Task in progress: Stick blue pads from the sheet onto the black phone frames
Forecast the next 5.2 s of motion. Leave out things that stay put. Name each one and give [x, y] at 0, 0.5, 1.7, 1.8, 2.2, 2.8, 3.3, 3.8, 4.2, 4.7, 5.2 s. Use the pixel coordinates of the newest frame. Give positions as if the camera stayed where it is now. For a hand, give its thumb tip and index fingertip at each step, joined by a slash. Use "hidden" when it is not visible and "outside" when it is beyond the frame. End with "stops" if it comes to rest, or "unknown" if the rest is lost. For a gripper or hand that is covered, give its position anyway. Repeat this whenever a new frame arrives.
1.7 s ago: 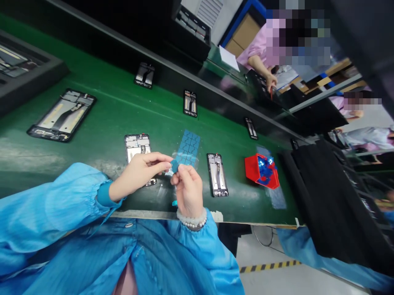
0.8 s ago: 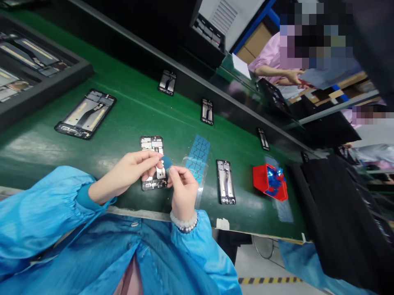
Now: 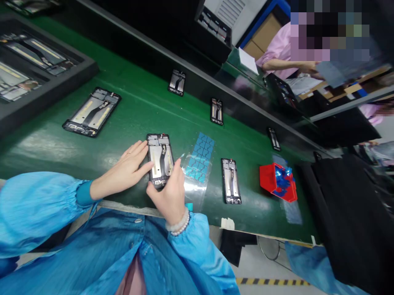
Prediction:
black phone frame: [161, 161] [169, 168] [167, 179] [167, 179] [168, 180] [169, 181] [174, 179] [175, 177] [176, 179] [174, 182] [169, 183]
left hand: [154, 163]/[153, 143] [168, 166]/[170, 140] [181, 163]/[182, 148] [180, 164]/[183, 149] [181, 164]/[183, 150] [178, 161]/[183, 154] [178, 164]/[180, 155] [175, 160]/[179, 148] [180, 164]/[180, 147] [175, 172]/[183, 146] [175, 171]/[179, 148]
right hand: [150, 183]/[178, 159] [184, 166]/[209, 149] [185, 160]/[183, 166] [185, 161]/[182, 167] [184, 161]/[182, 167] [184, 162]/[181, 167] [182, 166]/[183, 168] [183, 166]/[193, 154] [184, 167]/[193, 154] [184, 161]/[192, 158] [179, 165]/[177, 163]

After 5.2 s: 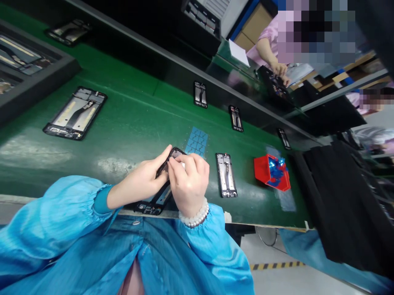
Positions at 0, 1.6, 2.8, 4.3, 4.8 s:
black phone frame: [162, 182] [169, 172] [172, 164] [217, 107] [217, 107]
black phone frame: [200, 93] [200, 93] [200, 93] hidden [152, 147]
left hand: [168, 170]/[171, 146] [170, 150]/[171, 142] [172, 153]/[168, 133] unknown

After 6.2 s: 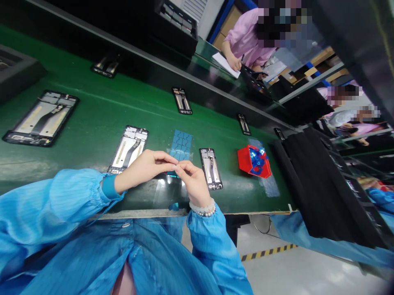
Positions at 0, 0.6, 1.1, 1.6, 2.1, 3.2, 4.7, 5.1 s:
black phone frame: [129, 149] [129, 149] [143, 150] [159, 166] [152, 171] [151, 174] [151, 177] [152, 177]
small blue adhesive pad: [172, 173] [160, 156] [168, 153] [197, 144] [164, 156] [163, 158] [160, 160] [159, 160]
left hand: [177, 167]/[178, 166] [150, 142]/[152, 139] [146, 163]/[140, 130] [161, 167]/[147, 132] [157, 161]/[161, 146] [158, 163]/[162, 148] [159, 158]/[159, 155] [158, 158]/[157, 155]
right hand: [174, 168]/[174, 173] [163, 157]/[163, 162] [163, 161]/[182, 145] [175, 160]/[193, 148] [170, 157]/[169, 163] [167, 156]/[166, 163] [164, 158]/[163, 163] [162, 158]/[163, 162]

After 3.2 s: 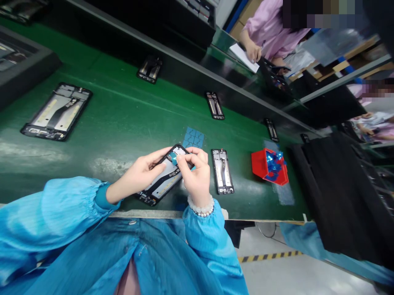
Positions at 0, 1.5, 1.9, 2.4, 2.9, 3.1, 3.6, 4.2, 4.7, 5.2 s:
black phone frame: [163, 175] [162, 179] [163, 178] [164, 178] [171, 171] [174, 168] [170, 172] [172, 174] [172, 178] [168, 176]
left hand: [170, 164]/[173, 147] [171, 158]/[170, 155] [170, 159]/[168, 155] [169, 159]/[167, 155] [169, 158]/[167, 150] [167, 159]/[168, 150] [167, 154]/[173, 143] [168, 165]/[179, 145] stops
right hand: [179, 156]/[178, 164] [177, 159]/[175, 164] [175, 159]/[174, 162] [175, 159]/[173, 162] [177, 158]/[183, 159] [175, 158]/[199, 146] [178, 158]/[189, 152] [177, 157]/[192, 156] [187, 159]/[194, 148] [177, 159]/[175, 158]

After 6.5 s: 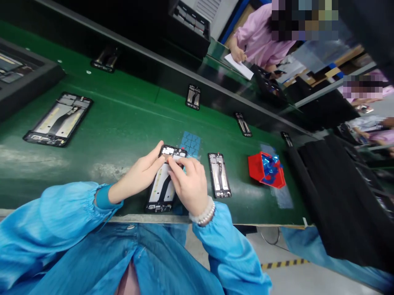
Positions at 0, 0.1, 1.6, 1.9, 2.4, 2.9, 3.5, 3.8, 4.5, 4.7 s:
black phone frame: [165, 179] [160, 180] [149, 186] [150, 189] [148, 192] [154, 182] [186, 93] [207, 105] stops
black phone frame: [193, 97] [193, 97] [193, 97] [193, 97] [193, 97] [193, 97] [193, 97] [212, 92] [167, 131] [150, 146]
left hand: [165, 156]/[161, 142] [164, 158]/[161, 143] [163, 163]/[167, 148] [164, 168]/[170, 153] [165, 165]/[171, 153] [164, 157]/[167, 144] [160, 158]/[160, 145] [159, 161]/[162, 150] unknown
right hand: [173, 172]/[170, 161] [167, 172]/[164, 164] [180, 170]/[175, 168] [175, 171]/[172, 172] [179, 170]/[167, 169] [182, 174]/[175, 167] [187, 102]/[189, 104] [211, 100]/[215, 100] [186, 159]/[187, 159] [186, 172]/[190, 169]

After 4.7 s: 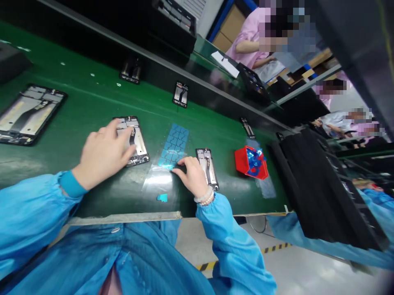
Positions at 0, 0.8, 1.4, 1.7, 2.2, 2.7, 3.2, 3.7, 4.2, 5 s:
black phone frame: [132, 141] [129, 139] [129, 139] [129, 139] [129, 139] [129, 139] [129, 139] [130, 142] [140, 167] hidden
small blue adhesive pad: hidden hidden [170, 166] [179, 163] [177, 164] [169, 162] [156, 159] [161, 153] [166, 148] [150, 154]
left hand: [140, 147]/[137, 133] [171, 171]/[173, 161] [171, 169]/[171, 164] [172, 171]/[174, 162] [173, 169]/[175, 162] [167, 156]/[171, 156] [154, 153]/[159, 152] [112, 126]/[109, 134] [141, 153]/[142, 131] unknown
right hand: [175, 168]/[178, 165] [173, 172]/[174, 164] [174, 168]/[175, 167] [184, 164]/[182, 163] [183, 163]/[182, 166] [175, 165]/[174, 167] [161, 162]/[159, 164] [126, 164]/[148, 131] [166, 151]/[165, 155] [156, 154]/[154, 160]

